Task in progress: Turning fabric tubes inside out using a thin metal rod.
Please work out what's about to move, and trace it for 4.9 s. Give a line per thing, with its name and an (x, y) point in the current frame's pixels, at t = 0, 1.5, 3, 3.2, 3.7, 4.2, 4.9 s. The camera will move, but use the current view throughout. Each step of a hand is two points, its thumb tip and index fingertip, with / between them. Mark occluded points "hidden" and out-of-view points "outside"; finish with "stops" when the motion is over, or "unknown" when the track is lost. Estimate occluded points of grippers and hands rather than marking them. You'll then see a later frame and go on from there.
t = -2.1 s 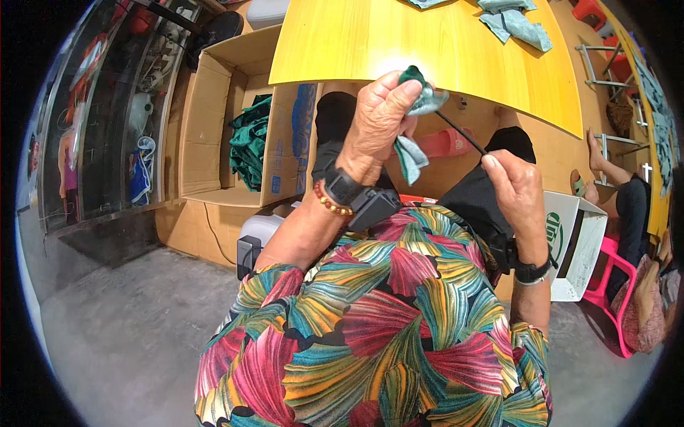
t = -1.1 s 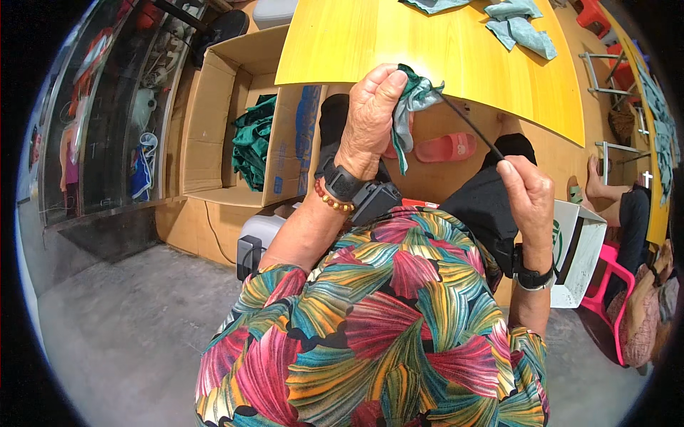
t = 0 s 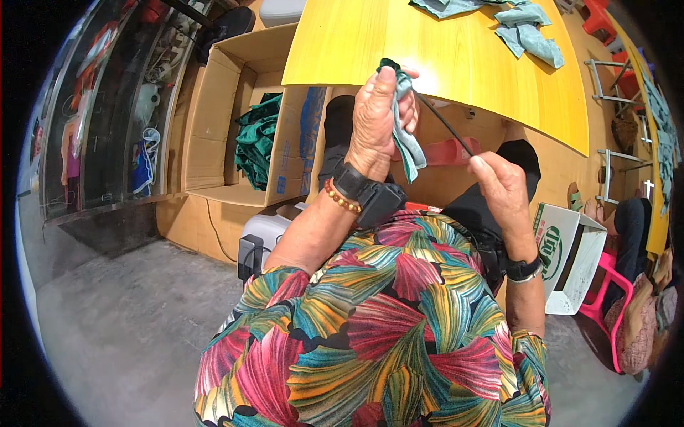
dark green velvet fabric tube: (403, 112) (434, 106) (444, 108) (443, 114) (447, 112) (436, 117) (435, 112)
thin black metal rod: (442, 122) (457, 145) (470, 152) (468, 149) (459, 146) stops
left hand: (386, 69)/(417, 78) (442, 106)/(451, 109) (421, 83)/(426, 69) (438, 78)/(443, 75) (438, 74)/(448, 91) (428, 62)/(437, 75) (412, 56)/(428, 73)
right hand: (474, 160)/(474, 172) (468, 151)/(462, 172) (478, 152)/(467, 175) (475, 153)/(464, 175) (465, 149)/(454, 171) (468, 155)/(459, 173) (467, 157)/(460, 176)

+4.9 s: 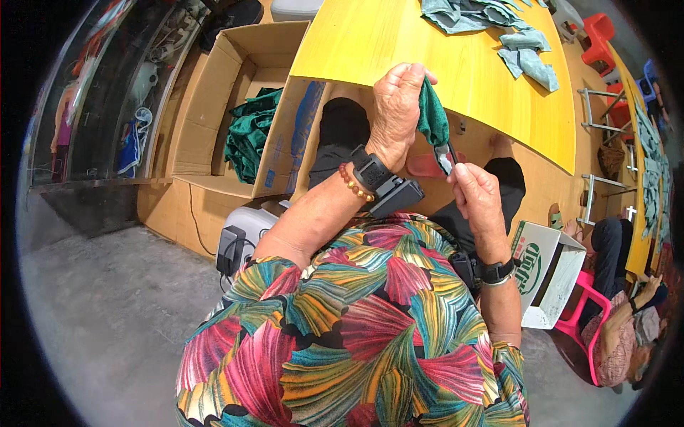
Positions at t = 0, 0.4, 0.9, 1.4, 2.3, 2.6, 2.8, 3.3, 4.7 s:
dark green velvet fabric tube: (433, 120) (431, 122) (427, 120) (435, 124) (434, 121) (446, 114) (444, 116) (442, 100) (438, 71)
thin black metal rod: (452, 154) (446, 150) (451, 151) (450, 153) (451, 153) (463, 154) (462, 160) (461, 161) (462, 121)
left hand: (418, 64)/(431, 82) (419, 67)/(431, 84) (413, 63)/(432, 81) (432, 77)/(443, 94) (424, 85)/(431, 93) (429, 93)/(429, 100) (415, 93)/(416, 96) (454, 130)/(461, 129) (445, 90)/(437, 86)
right hand: (459, 166)/(449, 184) (452, 159)/(444, 179) (458, 161)/(450, 179) (455, 158)/(444, 177) (457, 157)/(447, 177) (469, 157)/(457, 175) (469, 162)/(457, 178) (468, 148)/(455, 166) (476, 147)/(465, 164)

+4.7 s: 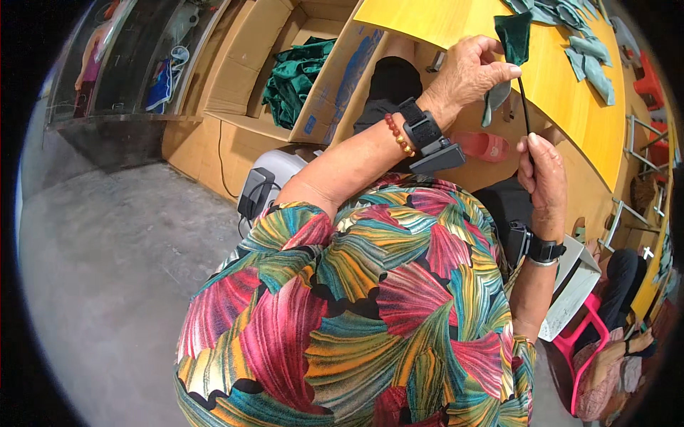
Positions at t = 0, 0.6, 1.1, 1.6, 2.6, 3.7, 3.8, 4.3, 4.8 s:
dark green velvet fabric tube: (511, 51) (450, 35) (439, 32) (459, 48) (509, 56) (510, 86) (507, 86) (505, 90) (495, 102)
thin black metal rod: (525, 107) (498, 84) (512, 121) (507, 113) (521, 104) (517, 116) (516, 116) (518, 126) (511, 124)
left hand: (517, 71)/(507, 65) (477, 36)/(485, 40) (453, 26)/(473, 41) (471, 42)/(488, 63) (481, 80)/(483, 86) (509, 78)/(513, 77) (507, 74)/(512, 74) (502, 79)/(505, 74) (515, 87)/(517, 85)
right hand: (533, 136)/(519, 149) (522, 114)/(531, 132) (533, 160)/(530, 162) (530, 153)/(530, 160) (531, 142)/(516, 156) (531, 154)/(524, 160) (530, 157)/(524, 163) (536, 166)/(534, 173) (518, 152)/(506, 169)

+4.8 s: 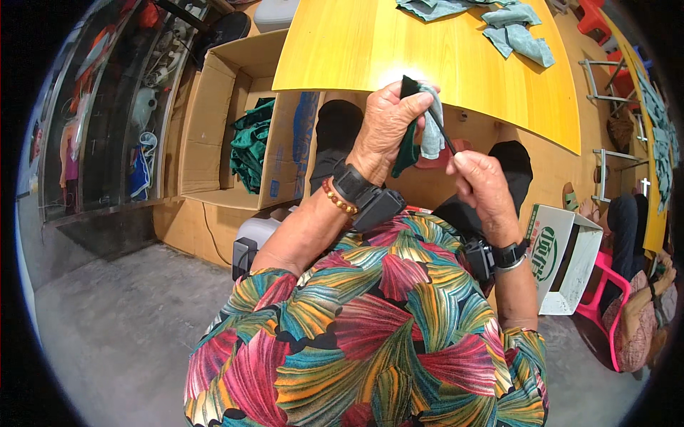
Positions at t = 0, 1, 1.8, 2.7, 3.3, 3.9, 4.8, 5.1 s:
dark green velvet fabric tube: (417, 120) (417, 128) (403, 114) (379, 99) (392, 122) (399, 107) (388, 115) (391, 114)
thin black metal rod: (444, 132) (449, 143) (464, 148) (466, 121) (435, 129) (432, 120) (440, 122) (443, 128)
left hand: (430, 97)/(435, 92) (415, 105)/(425, 113) (397, 83)/(415, 90) (370, 68)/(395, 78) (397, 84)/(419, 103) (398, 71)/(413, 80) (380, 68)/(416, 87) (387, 70)/(418, 92)
right hand: (458, 158)/(453, 177) (472, 164)/(478, 176) (484, 168)/(487, 176) (497, 166)/(494, 176) (462, 158)/(466, 165) (449, 139)/(442, 156) (472, 156)/(472, 165) (476, 161)/(478, 175)

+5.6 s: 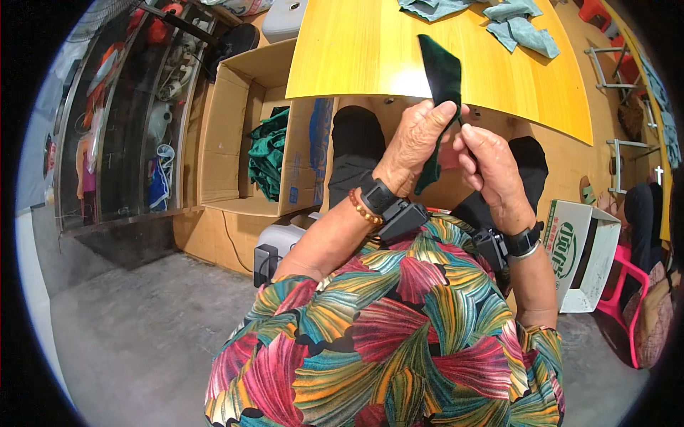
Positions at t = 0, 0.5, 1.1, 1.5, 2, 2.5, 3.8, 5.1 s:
dark green velvet fabric tube: (444, 91) (438, 101) (427, 115) (435, 120) (424, 111) (431, 98) (429, 116) (430, 114)
thin black metal rod: (462, 125) (456, 128) (461, 139) (464, 146) (466, 143) (466, 146) (463, 150) (448, 147)
left hand: (451, 107)/(463, 116) (445, 121)/(447, 131) (437, 114)/(442, 121) (428, 105)/(433, 112) (407, 93)/(420, 104) (431, 109)/(428, 92) (418, 80)/(426, 85) (416, 68)/(431, 77)
right hand: (469, 128)/(459, 150) (461, 133)/(451, 150) (457, 143)/(454, 163) (466, 150)/(464, 163) (467, 151)/(461, 171) (469, 151)/(460, 168) (464, 157)/(459, 177) (453, 148)/(444, 171)

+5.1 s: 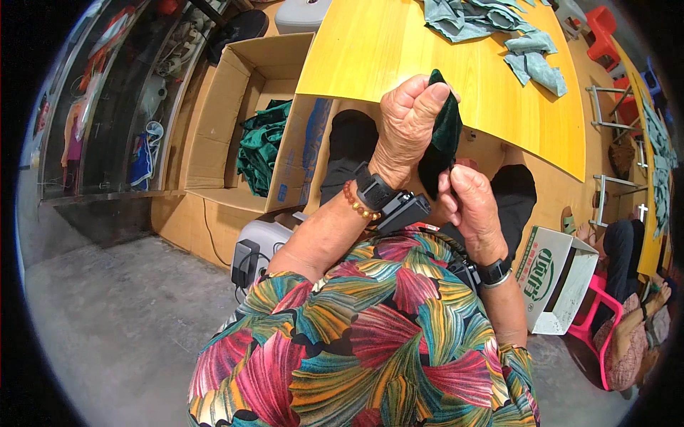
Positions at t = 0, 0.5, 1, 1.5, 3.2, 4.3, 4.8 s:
dark green velvet fabric tube: (444, 133) (439, 138) (459, 127) (446, 128) hidden hidden hidden
thin black metal rod: (452, 167) (461, 164) (475, 175) (467, 173) (500, 74) (494, 107) (521, 116)
pale blue-green fabric tube: (530, 43) (530, 43) (530, 43) (530, 43) (530, 43) (492, 74) (460, 109)
pale blue-green fabric tube: (518, 68) (518, 68) (518, 68) (518, 68) (521, 84) (505, 113) (508, 100)
pale blue-green fabric tube: (547, 76) (547, 76) (547, 76) (547, 76) (547, 76) (537, 104) (542, 106)
left hand: (440, 87)/(449, 98) (431, 88)/(441, 103) (438, 113)/(439, 110) (397, 88)/(417, 81) (225, 125)/(235, 127) (453, 96)/(453, 89) (419, 151)/(413, 121)
right hand: (456, 168)/(444, 189) (463, 172)/(455, 188) (480, 171)/(467, 188) (473, 167)/(461, 187) (517, 104)/(523, 104) (516, 142)/(522, 143) (527, 146)/(529, 140)

